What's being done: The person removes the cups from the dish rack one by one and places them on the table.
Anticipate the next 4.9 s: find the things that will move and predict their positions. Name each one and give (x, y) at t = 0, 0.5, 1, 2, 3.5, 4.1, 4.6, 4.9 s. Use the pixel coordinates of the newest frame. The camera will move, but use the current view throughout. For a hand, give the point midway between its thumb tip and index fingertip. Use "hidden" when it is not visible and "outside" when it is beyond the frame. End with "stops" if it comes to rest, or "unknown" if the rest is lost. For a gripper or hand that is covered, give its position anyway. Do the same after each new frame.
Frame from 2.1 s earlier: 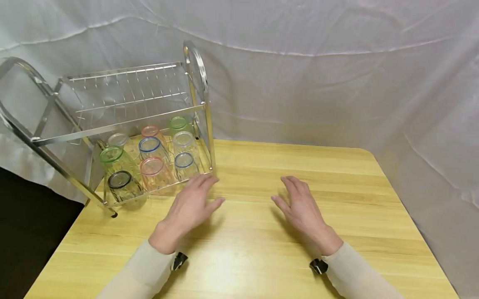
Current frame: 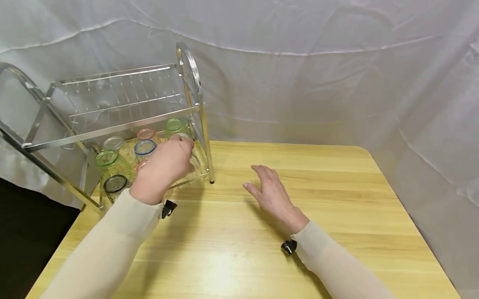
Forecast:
small blue-tinted glass: hidden (215, 165) (238, 164) (255, 177) (273, 175) (302, 166) (340, 162) (341, 164)
left hand: (192, 161) (218, 164) (241, 164) (254, 178) (218, 178) (204, 181) stops
right hand: (249, 175) (254, 172) (264, 166) (264, 174) (283, 170) (308, 160) (341, 155) (342, 156)

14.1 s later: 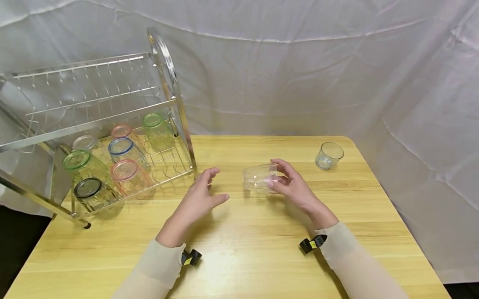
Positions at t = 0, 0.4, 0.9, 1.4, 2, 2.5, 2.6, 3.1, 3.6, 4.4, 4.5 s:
clear colorless glass: (260, 178) (270, 169) (282, 159) (298, 153) stops
left hand: (226, 182) (202, 178) (190, 176) (193, 179) (193, 181) unknown
right hand: (271, 172) (281, 163) (289, 152) (296, 145) (297, 148) stops

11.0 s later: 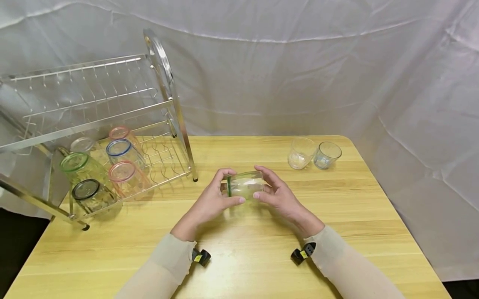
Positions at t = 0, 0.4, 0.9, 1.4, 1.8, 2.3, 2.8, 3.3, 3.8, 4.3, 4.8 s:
green glass: (245, 186) (246, 185) (255, 176) (263, 153) (268, 151) (272, 155) stops
left hand: (242, 186) (239, 185) (209, 182) (187, 180) (188, 182) (189, 183) (189, 184) (189, 184) (189, 184) (189, 183) (181, 174)
right hand: (256, 181) (256, 179) (264, 169) (264, 148) (264, 146) (268, 150) stops

